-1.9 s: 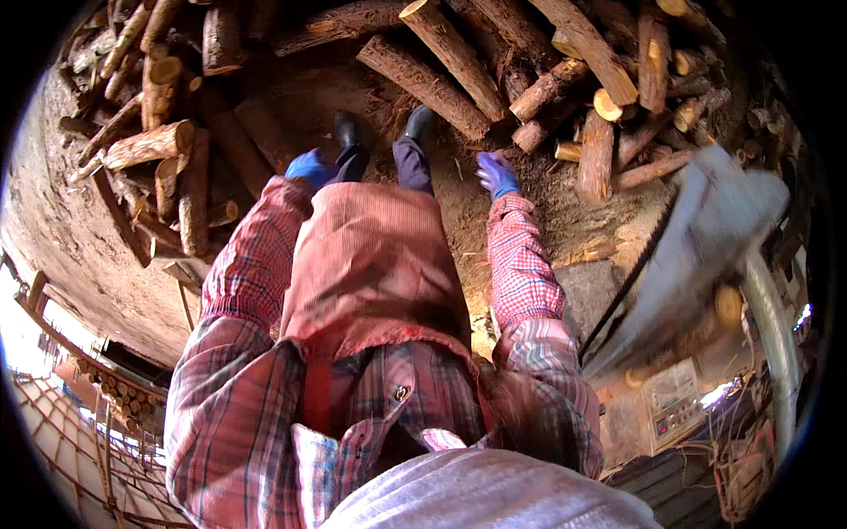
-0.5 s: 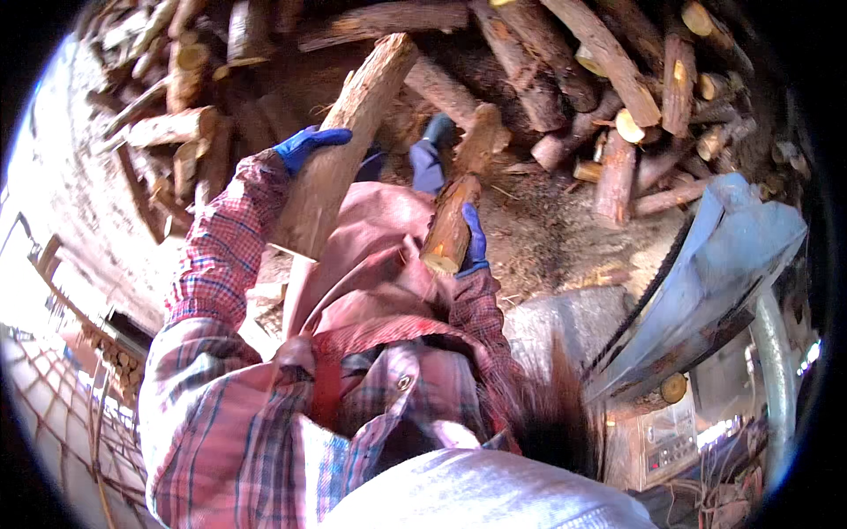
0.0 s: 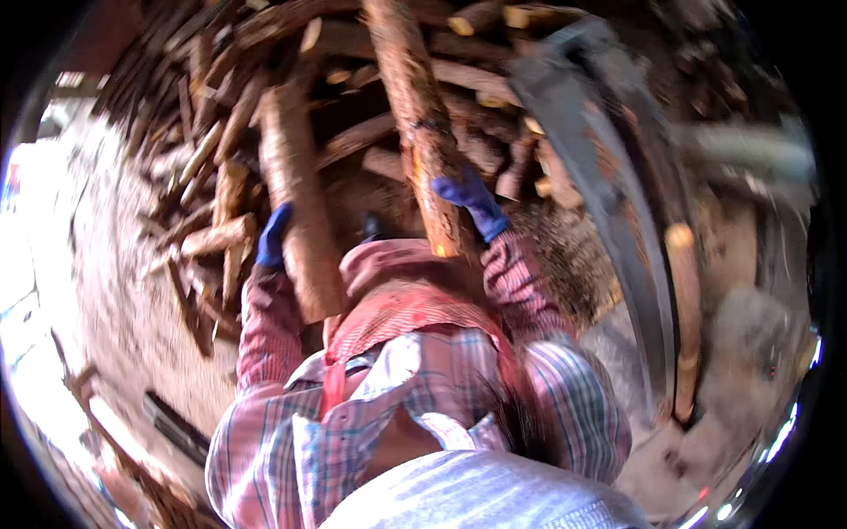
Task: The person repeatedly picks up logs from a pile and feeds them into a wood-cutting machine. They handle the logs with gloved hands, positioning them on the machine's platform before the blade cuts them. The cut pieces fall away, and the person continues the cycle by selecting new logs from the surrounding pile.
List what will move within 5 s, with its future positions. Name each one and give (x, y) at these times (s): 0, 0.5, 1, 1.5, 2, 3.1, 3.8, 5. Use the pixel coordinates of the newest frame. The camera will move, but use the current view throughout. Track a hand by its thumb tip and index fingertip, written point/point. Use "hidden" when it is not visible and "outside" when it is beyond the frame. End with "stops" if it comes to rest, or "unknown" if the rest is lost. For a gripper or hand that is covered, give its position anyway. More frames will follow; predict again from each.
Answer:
thick pale-barked log: (298, 198) (376, 168) (609, 224) (615, 224) (568, 236) (604, 95) (673, 250) (673, 250)
slim log with dark patches: (417, 119) (648, 142) (664, 292) (664, 292) (664, 292) (664, 292) hidden hidden
left hand: (277, 211)/(291, 205) (320, 173)/(329, 150) (569, 189)/(561, 146) (599, 234)/(588, 196) (519, 180)/(520, 159) (368, 319)/(365, 316) (415, 239)/(420, 241) (402, 188)/(377, 196)
right hand: (434, 188)/(431, 162) (630, 196)/(658, 164) (573, 242)/(592, 206) (540, 244)/(540, 215) (560, 280)/(547, 233) (635, 183)/(661, 144) (469, 205)/(476, 187) (393, 177)/(382, 196)

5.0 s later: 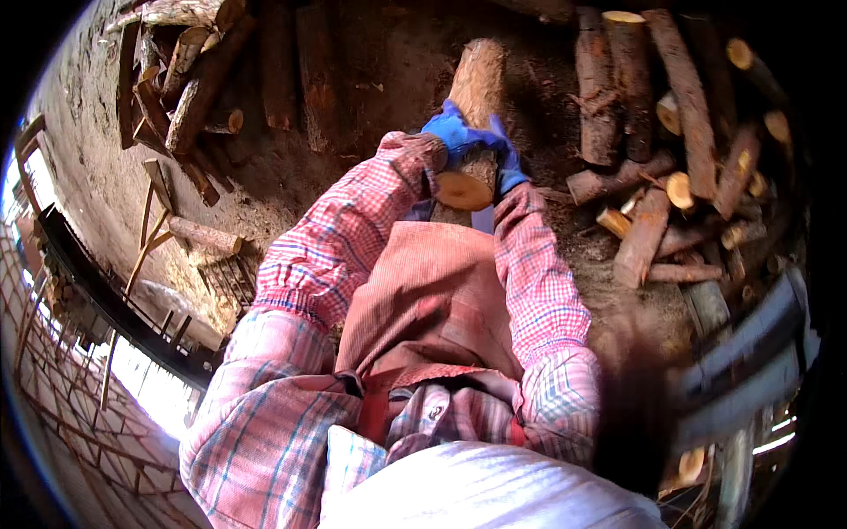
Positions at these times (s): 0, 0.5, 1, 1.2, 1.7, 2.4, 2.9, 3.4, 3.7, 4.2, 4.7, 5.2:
thick rough brown log: (474, 122) (471, 359) (727, 470) (735, 396) (745, 378) hidden hidden hidden hidden hidden outside outside
reddish log with orange scar: (318, 73) (318, 73) (318, 73) (318, 73) (318, 73) (318, 73) (319, 103) (305, 104) (342, 146) (336, 215) outside (647, 488)
thick flaky-barked log: (277, 66) (277, 66) (277, 66) (277, 66) hidden hidden (278, 98) (279, 84) (300, 151) (293, 224) (318, 317) (392, 383)
left hand: (488, 158)/(448, 123) (466, 387)/(458, 318) (504, 469)/(516, 416) (424, 393)/(403, 335) (337, 303)/(323, 270) (285, 113)/(278, 108) (293, 77)/(303, 71) (295, 78)/(311, 73) (306, 158)/(327, 158) (289, 206)/(316, 202) (294, 289)/(309, 275) (371, 352)/(385, 333)
right hand: (490, 123)/(452, 127) (512, 284)/(457, 248) unknown

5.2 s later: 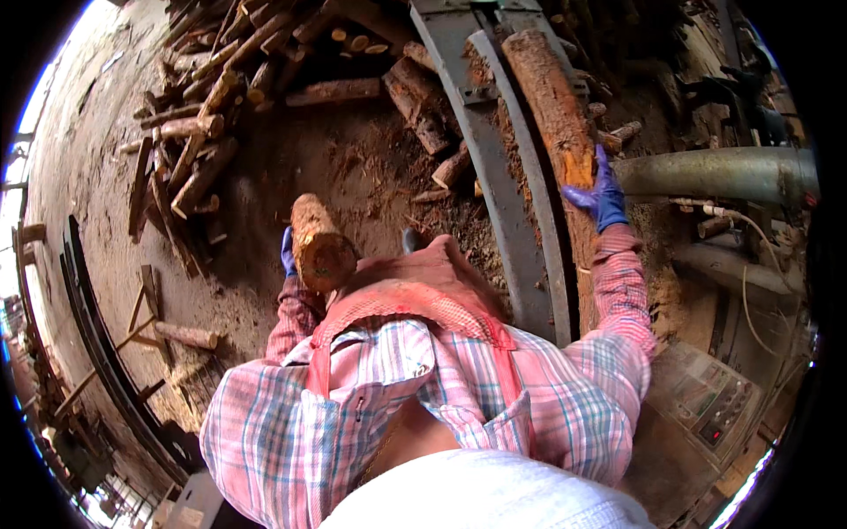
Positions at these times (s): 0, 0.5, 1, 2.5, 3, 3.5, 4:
reddish log with orange scar: (549, 112) (549, 196) (549, 196) hidden hidden hidden hidden
thick flaky-barked log: (320, 242) (336, 246) (360, 123) (504, 31) hidden hidden hidden
thick orange-brown log: (203, 179) (203, 179) (203, 179) (203, 179) (203, 179) (196, 189) (216, 157)
left hand: (302, 229)/(312, 221) (323, 229)/(341, 226) (353, 128)/(349, 111) (221, 235)/(227, 240) (186, 216)/(197, 226) (182, 208)/(189, 207) (194, 184)/(181, 186)
right hand: (566, 184)/(599, 142) (353, 211)/(347, 224) (384, 104)/(366, 110) (404, 50)/(436, 36) (258, 115)/(266, 116) (230, 161)/(236, 175) (229, 146)/(231, 159)

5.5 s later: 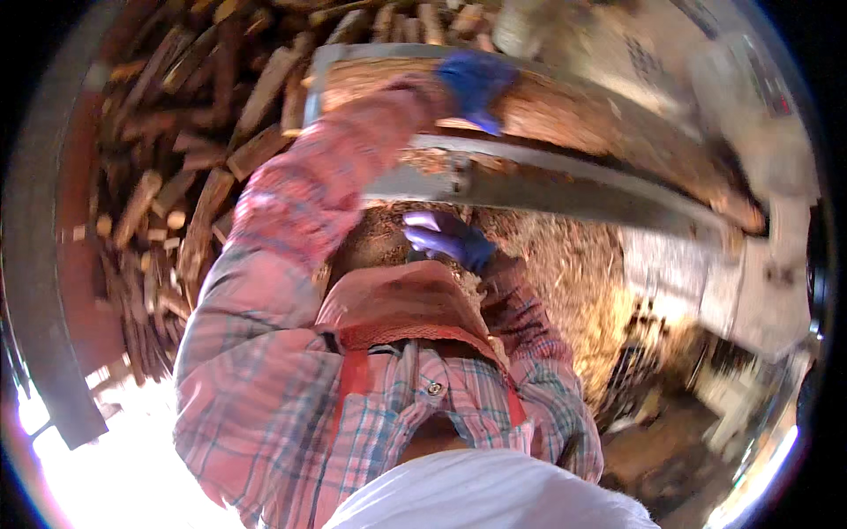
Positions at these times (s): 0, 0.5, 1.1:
thick orange-brown log: (529, 106) (478, 141) (478, 141)
left hand: (502, 124)/(516, 77) (300, 252)/(293, 249) (205, 260)/(207, 259)
right hand: (412, 231)/(410, 215) (353, 231)/(346, 214) (286, 259)/(291, 250)

